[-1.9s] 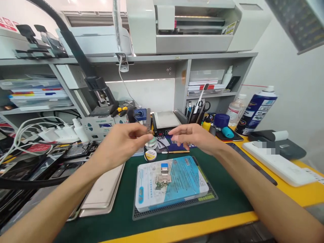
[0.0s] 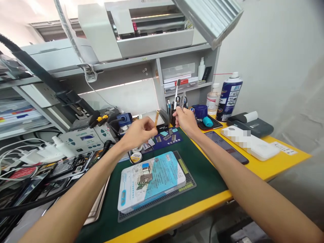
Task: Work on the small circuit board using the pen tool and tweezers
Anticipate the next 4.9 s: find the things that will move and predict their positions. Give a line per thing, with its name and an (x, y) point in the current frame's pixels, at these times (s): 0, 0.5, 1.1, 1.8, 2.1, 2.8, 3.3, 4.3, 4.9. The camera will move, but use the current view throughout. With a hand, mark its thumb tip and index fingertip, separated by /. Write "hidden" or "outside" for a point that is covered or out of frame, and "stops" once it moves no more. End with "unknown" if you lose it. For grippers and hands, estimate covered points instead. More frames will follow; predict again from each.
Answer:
gold pen-shaped craft knife: (156, 122) (118, 151) (114, 160) (120, 178) (121, 178) (122, 178) (125, 174) (123, 174) (122, 176)
silver metal tweezers: (164, 125) (162, 130) (162, 136) (155, 147) (155, 146) (154, 155) (152, 156) (153, 155) (155, 154)
left hand: (157, 132)/(154, 131) (124, 155)/(123, 155) (123, 169)/(125, 166) (125, 187)/(128, 179) stops

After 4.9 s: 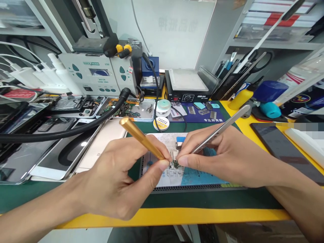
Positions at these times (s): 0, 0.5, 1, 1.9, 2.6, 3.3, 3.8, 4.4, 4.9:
silver metal tweezers: (217, 134) (216, 136) (218, 140) (221, 140) (218, 134) (218, 135) (218, 134) (217, 136) (216, 137)

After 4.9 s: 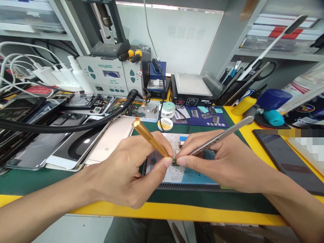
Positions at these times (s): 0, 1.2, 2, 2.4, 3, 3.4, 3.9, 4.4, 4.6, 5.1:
gold pen-shaped craft knife: (152, 140) (153, 142) (153, 142) (153, 142) (150, 139) (150, 145) (148, 149) stops
silver metal tweezers: (217, 138) (212, 139) (216, 135) stops

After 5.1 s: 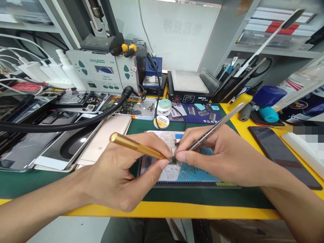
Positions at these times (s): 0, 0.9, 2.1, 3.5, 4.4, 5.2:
gold pen-shaped craft knife: (139, 147) (139, 147) (121, 104) (135, 108) hidden (133, 141)
silver metal tweezers: (213, 130) (212, 130) (239, 86) (211, 101) (195, 112) hidden
left hand: (163, 163)/(171, 160) (162, 162)/(171, 158) (140, 122)/(141, 121) (143, 114)/(130, 127) (159, 121)/(158, 120) (168, 125)/(159, 116)
right hand: (176, 160)/(179, 162) (177, 154)/(179, 163) (211, 94)/(212, 113) (195, 110)/(213, 121) (195, 118)/(201, 120) (195, 116)/(202, 120)

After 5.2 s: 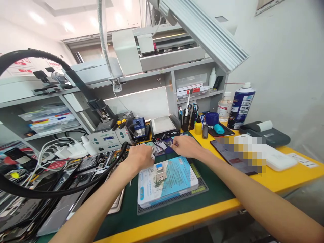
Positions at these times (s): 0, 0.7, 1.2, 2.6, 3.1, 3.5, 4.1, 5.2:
small white flux jar with yellow label: (152, 157) (153, 154) (161, 148) (159, 148) (158, 148) (158, 146) (157, 148) (155, 157)
left hand: (154, 159)/(148, 155) (155, 158)/(148, 157) (164, 153)/(160, 140) (158, 154)/(160, 140) (161, 155)/(161, 139) (157, 153)/(156, 138) (159, 153)/(160, 141) (154, 158)/(152, 158)
right hand: (171, 147)/(177, 147) (169, 145)/(175, 147) (162, 147)/(152, 146) (156, 147)/(153, 143) (156, 149)/(151, 143) (158, 147)/(151, 140) (155, 148)/(152, 143) (164, 137)/(166, 143)

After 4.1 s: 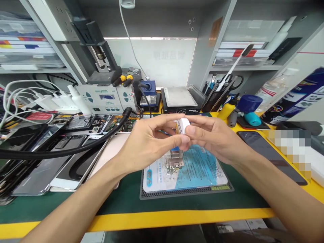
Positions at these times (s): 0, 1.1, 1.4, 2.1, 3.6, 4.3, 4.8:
small white flux jar with yellow label: (183, 127) (166, 135) (163, 135) (159, 135) stops
left hand: (191, 137)/(189, 117) (166, 137)/(162, 135) (162, 136)/(158, 138) (156, 119)/(155, 120) (165, 128)/(163, 127) (169, 140)/(164, 144) (161, 127)/(156, 129)
right hand: (184, 128)/(171, 118) (190, 113)/(188, 121) (190, 114)/(189, 123) (189, 115)/(191, 125) (190, 120)/(208, 129) (189, 120)/(207, 130) (191, 117)/(206, 128)

